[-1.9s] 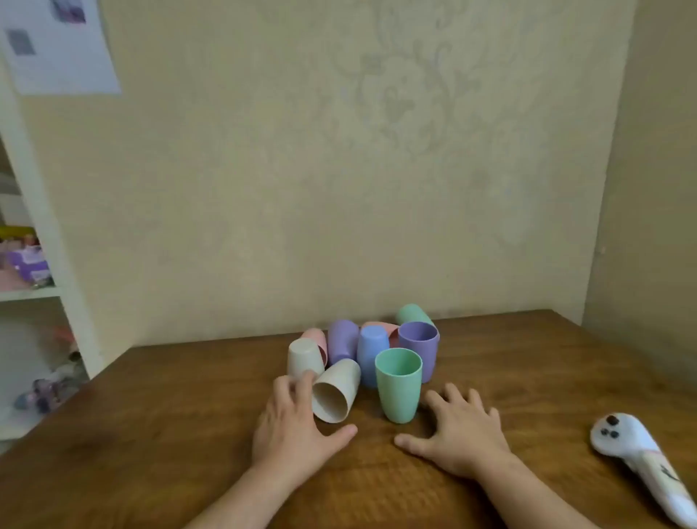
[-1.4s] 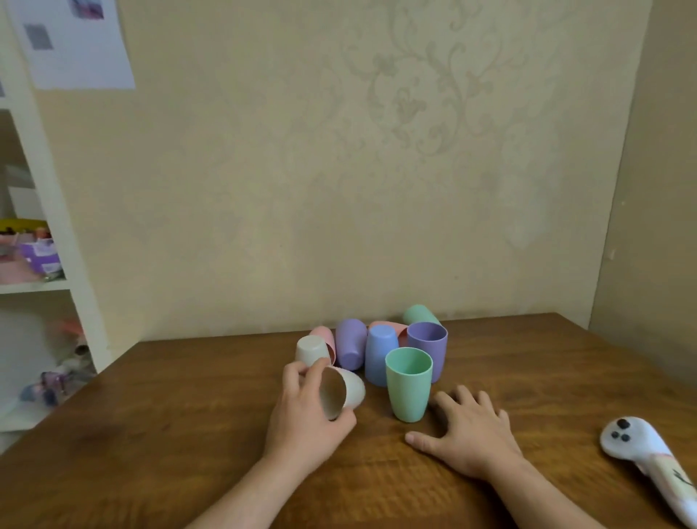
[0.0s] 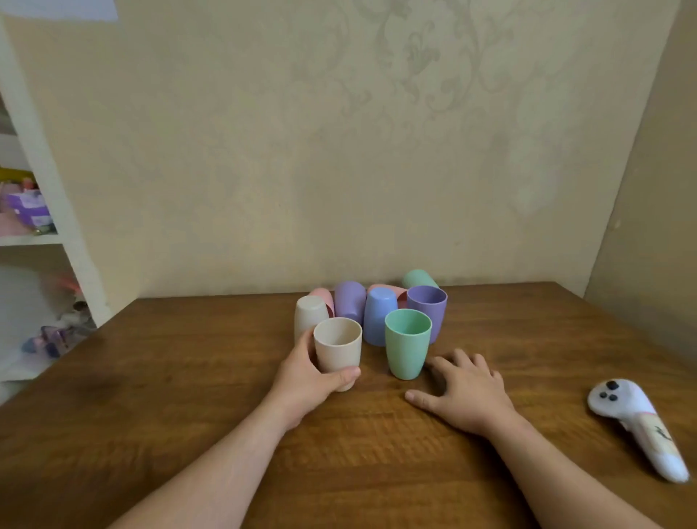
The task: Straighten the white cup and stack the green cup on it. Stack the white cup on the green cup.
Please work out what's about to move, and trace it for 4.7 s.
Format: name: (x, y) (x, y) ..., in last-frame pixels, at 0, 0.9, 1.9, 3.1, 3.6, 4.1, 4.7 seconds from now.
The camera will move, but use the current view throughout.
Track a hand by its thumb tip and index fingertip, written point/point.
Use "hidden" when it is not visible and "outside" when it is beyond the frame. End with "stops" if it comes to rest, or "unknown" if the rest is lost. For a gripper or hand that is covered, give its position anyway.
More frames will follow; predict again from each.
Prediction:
white plastic cup: (339, 351) (343, 348) (349, 350) (358, 352) stops
green plastic cup: (407, 344) (402, 342) (349, 316) (361, 313) (361, 313) (360, 313) (367, 323)
white plastic cup: (310, 316) (310, 316) (310, 316) (300, 323) (309, 343) (321, 234) (361, 283)
left hand: (362, 375)/(332, 329) (364, 353)/(344, 321) (359, 382)/(345, 327) (298, 347)/(290, 308) (312, 360)/(307, 308) (341, 241)/(311, 230) (370, 307)/(347, 248)
right hand: (403, 388)/(420, 360) (381, 346)/(416, 301) (334, 359)/(347, 320) (341, 353)/(361, 316) (340, 354)/(362, 315) (340, 355)/(361, 319) (342, 353)/(361, 311)

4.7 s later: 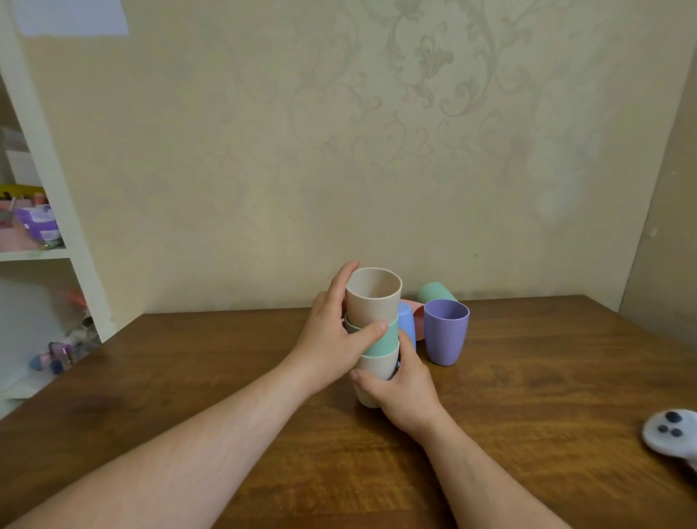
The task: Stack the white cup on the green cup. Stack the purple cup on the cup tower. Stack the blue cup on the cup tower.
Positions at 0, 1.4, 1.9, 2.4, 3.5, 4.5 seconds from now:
white plastic cup: (376, 374) (347, 366) (346, 364) (346, 365) (344, 364) (347, 374)
green plastic cup: (380, 341) (345, 335) stops
white plastic cup: (374, 297) (341, 299) (344, 297) (345, 306) stops
purple plastic cup: (445, 332) (441, 336) (433, 268) (346, 260) (344, 271) (343, 271)
blue plastic cup: (406, 325) (406, 325) (406, 325) (406, 325) (406, 325) (411, 353)
left hand: (384, 324)/(357, 259) (374, 359)/(319, 308) (373, 359)/(319, 299) (374, 357)/(327, 302) (371, 361)/(333, 320) (363, 325)/(313, 292)
right hand: (353, 375)/(374, 328) (425, 328)/(455, 311) (428, 235)/(450, 242) (338, 247)/(365, 234) (403, 323)/(376, 279) (399, 378)/(419, 332)

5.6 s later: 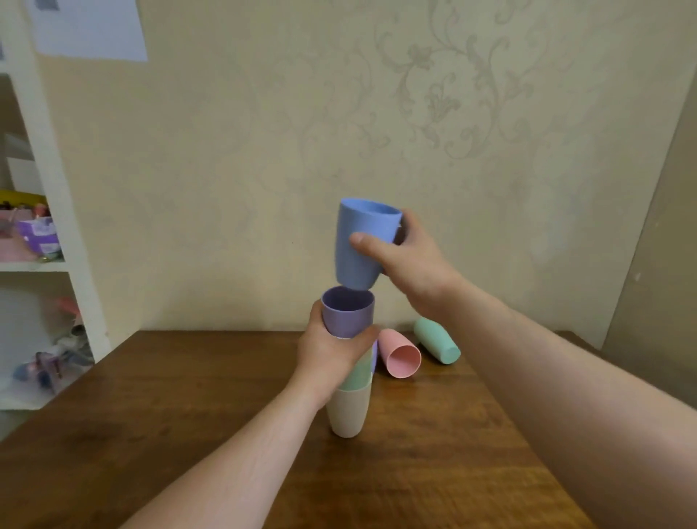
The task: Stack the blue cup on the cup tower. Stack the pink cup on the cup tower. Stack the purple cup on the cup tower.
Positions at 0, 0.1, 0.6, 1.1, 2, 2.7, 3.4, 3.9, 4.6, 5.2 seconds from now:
white plastic cup: (348, 411) (347, 411) (351, 414) (370, 406) (371, 407) (372, 407) (371, 407) (370, 409) (348, 395) (346, 397)
green plastic cup: (356, 374) (356, 375) (362, 375) (367, 374) (365, 379) (366, 376) (366, 377) (379, 373) (354, 364) (356, 365)
white plastic cup: (348, 344) (348, 345) (342, 354) (373, 348) (373, 348) (373, 344) (372, 345) (375, 342) (349, 334) (348, 333)
purple plastic cup: (347, 312) (349, 321) (348, 320) (375, 321) (373, 322) (373, 321) (374, 320) (373, 319) (347, 312) (345, 312)
blue plastic cup: (365, 242) (346, 267) (350, 287) (378, 285) (377, 284) (377, 284) (383, 296) (374, 290) (347, 282) (345, 283)
pink plastic cup: hidden hidden hidden (328, 354) (325, 366) (305, 216) (379, 254) (374, 254) (347, 248) (345, 249)
purple plastic cup: (375, 356) (375, 356) (375, 356) (375, 356) (375, 356) hidden hidden hidden (380, 368) (415, 390)
left hand: (378, 324)/(344, 301) (377, 326)/(351, 304) (380, 363)/(358, 326) (318, 382)/(329, 366) (329, 390)/(313, 353) (314, 202)/(282, 188) (398, 270)/(369, 225) (393, 352)/(376, 316) (372, 340)/(350, 304) (376, 336)/(346, 305)
right hand: (349, 236)/(370, 219) (331, 278)/(353, 247) (330, 324)/(350, 292) (353, 362)/(372, 330) (355, 365)/(370, 340) (351, 365)/(365, 342) (351, 364)/(363, 338) (358, 398)/(368, 351) (389, 388)/(386, 348) (403, 390)/(416, 339)

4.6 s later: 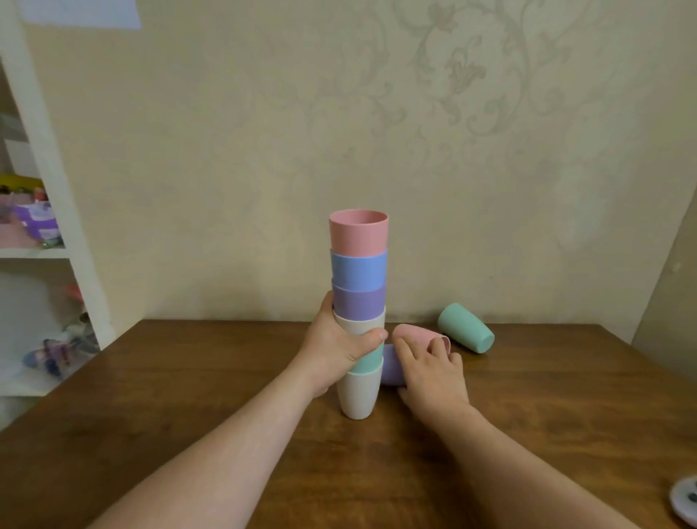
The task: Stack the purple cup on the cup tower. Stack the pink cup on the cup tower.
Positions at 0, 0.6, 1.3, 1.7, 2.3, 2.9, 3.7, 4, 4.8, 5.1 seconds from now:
white plastic cup: (358, 394) (357, 396) (364, 393) (364, 394) (363, 395) (396, 399) (406, 397) stops
green plastic cup: (366, 360) (367, 361) (369, 352) (371, 357) (371, 357) (393, 363) (400, 361) stops
white plastic cup: (360, 327) (358, 326) (367, 323) hidden hidden (400, 332) (407, 330) stops
purple plastic cup: (358, 303) (356, 303) (362, 295) (365, 302) (365, 301) (402, 310) stops
blue plastic cup: (358, 270) (355, 271) (360, 267) (366, 273) (363, 271) (406, 277) stops
pink plastic cup: (358, 232) (356, 233) (360, 230) (370, 238) (369, 235) (410, 241) (408, 243) stops
purple plastic cup: (394, 365) (432, 388) (461, 198) (384, 176) (374, 200) (415, 201) (410, 203) (412, 203) (415, 213) (416, 216)
pink plastic cup: (420, 339) (420, 339) (420, 339) (420, 339) (420, 339) (394, 337) (368, 335) (347, 364) (437, 132) (420, 154)
left hand: (386, 334)/(362, 294) (390, 330)/(357, 295) (391, 310)/(371, 288) (390, 316)/(364, 286) (394, 313)/(375, 292) (358, 379)/(384, 333) (374, 367)/(375, 337) (353, 394)/(348, 331) (457, 148)/(414, 86) (440, 174)/(396, 118)
right hand: (403, 384)/(400, 342) (419, 389)/(433, 332) (439, 175)/(468, 168) (356, 167)/(388, 150) (346, 230)/(364, 213) (384, 341)/(393, 313) (389, 338)/(403, 302) stops

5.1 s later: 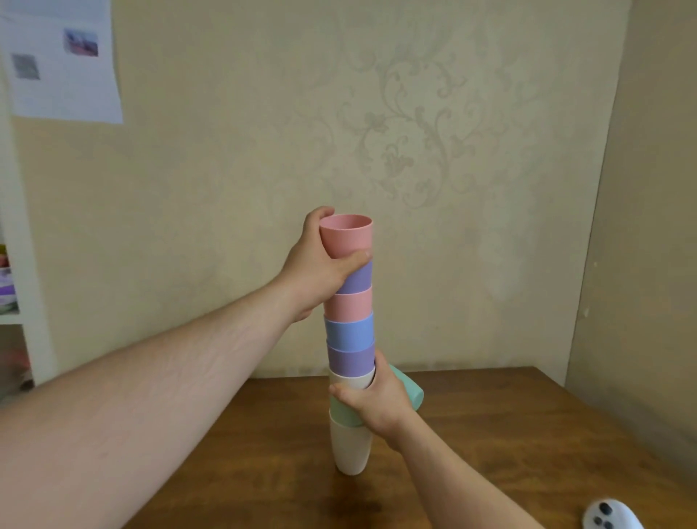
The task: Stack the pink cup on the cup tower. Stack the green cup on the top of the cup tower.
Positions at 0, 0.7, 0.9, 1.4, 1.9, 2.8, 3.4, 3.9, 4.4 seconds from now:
white plastic cup: (351, 449) (351, 449) (350, 449) (349, 448) (321, 430) (319, 430) (320, 430) (327, 406) (328, 389)
green plastic cup: (345, 413) (345, 415) (344, 413) (345, 416) (322, 400) (321, 397) (320, 396) (328, 383) (329, 369)
white plastic cup: (352, 383) (352, 384) (352, 383) (352, 388) (330, 377) (330, 373) (320, 373) (328, 362) (329, 349)
purple plastic cup: (352, 362) (351, 362) (352, 361) (357, 367) (321, 350) (321, 347) (321, 349) (328, 341) (329, 329)
blue plastic cup: (350, 334) (354, 336) (353, 335) (352, 335) (322, 330) (322, 327) (321, 325) (328, 317) (329, 308)
pink plastic cup: (348, 305) (361, 309) (361, 307) (352, 308) (324, 304) (322, 301) (322, 299) (329, 292) (330, 286)
purple plastic cup: (357, 279) (365, 281) (364, 281) (354, 277) (326, 275) (323, 273) (323, 272) (331, 265) (331, 260)
pink plastic cup: (346, 238) (357, 244) (357, 243) (354, 243) (327, 241) (322, 243) (324, 244) (332, 237) (332, 234)
green plastic cup: (408, 389) (408, 389) (408, 389) (376, 396) (352, 401) (304, 196) (319, 211) (331, 209) (332, 208)
left hand: (366, 251)/(332, 207) (380, 260)/(343, 215) (376, 260)/(344, 217) (375, 351)/(356, 309) (345, 348)/(323, 323) (345, 343)/(330, 323) (343, 421)/(320, 381) (341, 429)/(323, 390) (338, 413)/(321, 380)
right hand: (332, 389)/(350, 354) (332, 389)/(350, 356) (334, 390)/(351, 356) (338, 405)/(348, 359) (340, 419)/(348, 381) (298, 213)/(328, 171) (310, 301)/(347, 255) (313, 420)/(329, 383) (316, 398)/(330, 369)

